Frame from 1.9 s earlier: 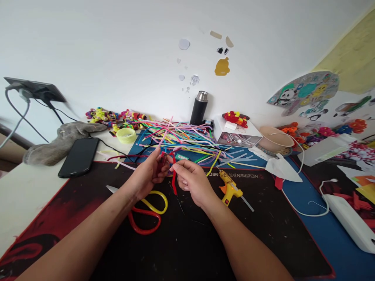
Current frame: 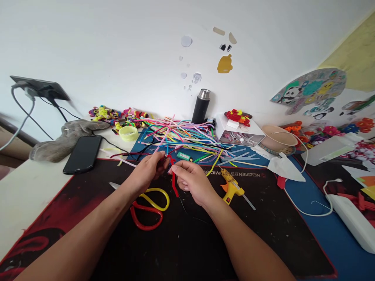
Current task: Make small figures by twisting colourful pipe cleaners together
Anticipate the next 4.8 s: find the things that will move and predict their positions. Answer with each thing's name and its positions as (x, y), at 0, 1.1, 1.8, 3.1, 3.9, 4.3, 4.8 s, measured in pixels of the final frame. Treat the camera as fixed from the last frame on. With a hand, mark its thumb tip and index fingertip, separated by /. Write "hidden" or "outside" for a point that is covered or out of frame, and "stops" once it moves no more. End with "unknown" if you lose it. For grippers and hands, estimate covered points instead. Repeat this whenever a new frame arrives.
red ribbon strip: (173, 176) (173, 177) (173, 176) (174, 174) (173, 173) (173, 173) (176, 166)
left hand: (169, 151)/(163, 169) (167, 151)/(163, 169) (168, 152)/(165, 169) (168, 147)/(167, 158) (175, 161)/(173, 159) (176, 161)/(172, 160) (176, 159)/(171, 156)

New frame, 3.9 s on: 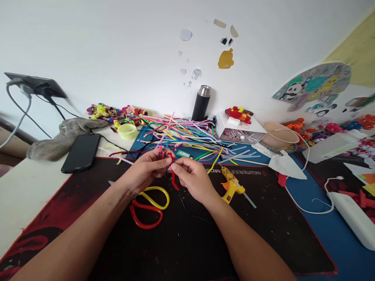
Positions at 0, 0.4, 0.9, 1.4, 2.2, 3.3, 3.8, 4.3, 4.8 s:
red ribbon strip: (173, 172) (173, 172) (175, 165) (175, 161) (177, 160) (172, 161) stops
left hand: (174, 159)/(172, 157) (175, 159)/(171, 158) (175, 157)/(170, 154) (175, 158)/(170, 155) (178, 158)/(172, 157) (171, 157)/(161, 165) (170, 151)/(167, 164) (172, 155)/(160, 164) (172, 154)/(162, 164)

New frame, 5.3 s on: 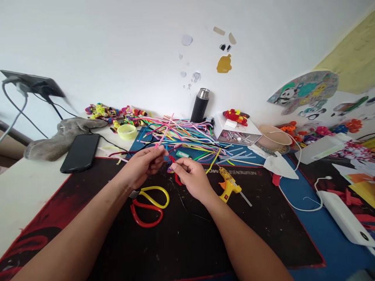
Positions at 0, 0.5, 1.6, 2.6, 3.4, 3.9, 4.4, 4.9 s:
red ribbon strip: (172, 159) (171, 162) (174, 177) (174, 170) (171, 161) (171, 161) (170, 165) (170, 165)
pink lighter: (158, 147) (160, 152) (162, 153) (154, 146) (150, 144) (153, 145) (155, 150) (153, 154)
left hand: (167, 146)/(165, 156) (171, 156)/(163, 162) (174, 162)/(167, 164) (169, 152)/(161, 156) (166, 149)/(155, 155) (163, 144)/(162, 153) (166, 154)/(156, 162) (164, 163)/(154, 167)

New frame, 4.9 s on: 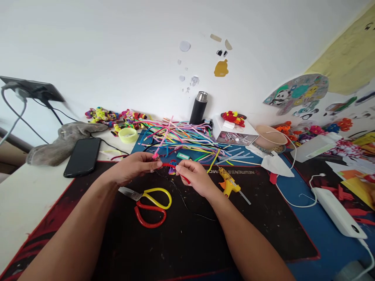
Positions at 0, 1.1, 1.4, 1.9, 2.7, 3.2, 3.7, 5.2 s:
red ribbon strip: (172, 166) (159, 135) (160, 133) (156, 129) (157, 132) (167, 147) (169, 151) (172, 153)
scissors with red and yellow handles: (145, 204) (144, 200) (147, 206) (160, 206) (173, 182) (173, 179) (173, 180) (178, 178)
pink lighter: (155, 157) (136, 140) (135, 140) (132, 137) (133, 138) (144, 144) (146, 145) (147, 145)
left hand: (167, 165)/(157, 169) (149, 141)/(145, 151) (148, 140)/(145, 151) (146, 138)/(144, 148) (147, 139)/(143, 149) (159, 148)/(151, 157) (159, 152)/(150, 159) (157, 145)/(154, 156)
right hand: (175, 166)/(179, 175) (151, 212)/(147, 200) (153, 219)/(145, 202) (153, 216)/(156, 200) (182, 172)/(163, 171) (165, 176)/(164, 168) (160, 178)/(163, 168) (165, 178)/(168, 170)

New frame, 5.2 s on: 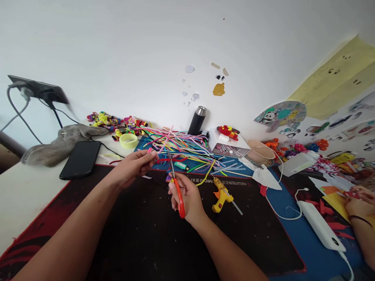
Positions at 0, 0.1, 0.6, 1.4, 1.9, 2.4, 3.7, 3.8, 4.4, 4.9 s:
pink lighter: (150, 151) (149, 150) (153, 153) (156, 156) (154, 153) (156, 155) stops
left hand: (160, 152)/(154, 162) (158, 150)/(156, 160) (162, 156)/(154, 164) (168, 162)/(155, 167) (164, 156)/(159, 164) (168, 161)/(160, 164) stops

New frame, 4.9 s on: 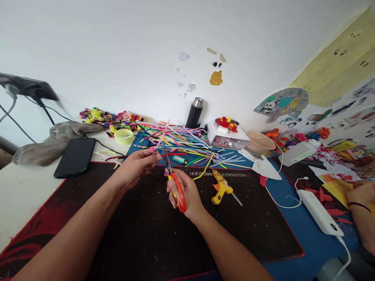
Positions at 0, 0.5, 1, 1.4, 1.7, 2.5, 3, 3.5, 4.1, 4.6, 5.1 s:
red ribbon strip: (172, 154) (171, 152) (173, 153) (173, 154) (167, 155) (172, 151) (170, 152) (169, 152) (168, 154) (162, 162) (154, 166)
scissors with red and yellow handles: (174, 182) (175, 181) (175, 181) (175, 182) (174, 182) (175, 182) (174, 182) (173, 183) (174, 183) (168, 186) (161, 192)
left hand: (166, 158)/(154, 163) (164, 154)/(158, 162) (166, 155)/(161, 163) (166, 156)/(161, 164) (157, 144)/(157, 154) (166, 157)/(160, 162) (164, 160)/(153, 161) (163, 161)/(154, 162) (163, 159)/(153, 162) (157, 163)/(152, 164) (148, 170)/(141, 174)
right hand: (165, 180)/(165, 173) (167, 178)/(165, 173) (166, 178)/(165, 174) (166, 177)/(165, 174) (165, 178)/(165, 174) (166, 177)/(166, 173) (165, 180)/(165, 174) (164, 181)/(165, 174) (162, 182)/(165, 176) (157, 185)/(158, 183) (151, 183)/(153, 191)

